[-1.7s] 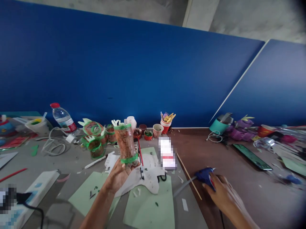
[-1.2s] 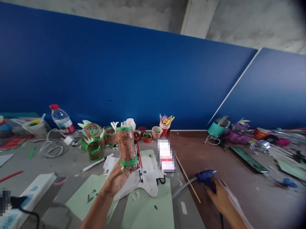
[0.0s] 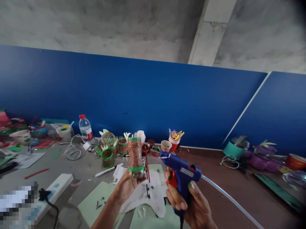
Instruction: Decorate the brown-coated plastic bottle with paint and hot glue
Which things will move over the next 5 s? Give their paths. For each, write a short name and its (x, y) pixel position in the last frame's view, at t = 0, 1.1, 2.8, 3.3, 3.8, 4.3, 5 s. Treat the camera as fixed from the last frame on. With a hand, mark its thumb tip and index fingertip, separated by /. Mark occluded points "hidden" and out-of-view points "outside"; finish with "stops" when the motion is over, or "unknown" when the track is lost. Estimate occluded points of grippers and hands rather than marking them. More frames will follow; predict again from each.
blue hot glue gun: (182, 173) (233, 126) hidden (184, 143) (168, 158) (169, 151) (163, 154)
right hand: (187, 181)/(172, 178) (245, 140)/(219, 127) unknown

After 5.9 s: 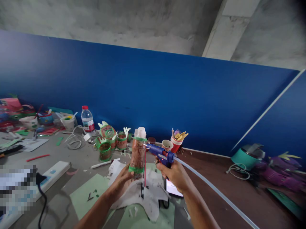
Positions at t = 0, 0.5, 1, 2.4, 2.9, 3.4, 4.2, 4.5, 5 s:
blue hot glue gun: (162, 154) (162, 154) (162, 154) (161, 156) (162, 156) (163, 157) (159, 158) (158, 159) (157, 160)
left hand: (134, 173)/(137, 157) (135, 173)/(138, 158) (135, 173)/(136, 157) (133, 171)/(138, 160) (136, 172)/(134, 157) (132, 170)/(131, 155) (134, 170)/(134, 157) stops

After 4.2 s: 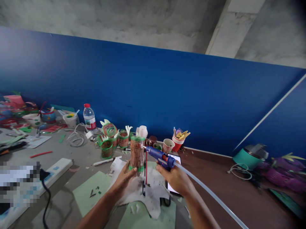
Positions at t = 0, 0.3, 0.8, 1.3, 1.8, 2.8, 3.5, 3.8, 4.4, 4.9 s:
blue hot glue gun: (161, 156) (160, 157) (159, 159) (158, 159) (157, 159) (154, 161) stops
right hand: (157, 165)/(157, 165) (157, 165)/(156, 165) (156, 165)/(155, 166) (155, 165)/(155, 167) (154, 166)/(155, 168) (152, 168)/(153, 170) stops

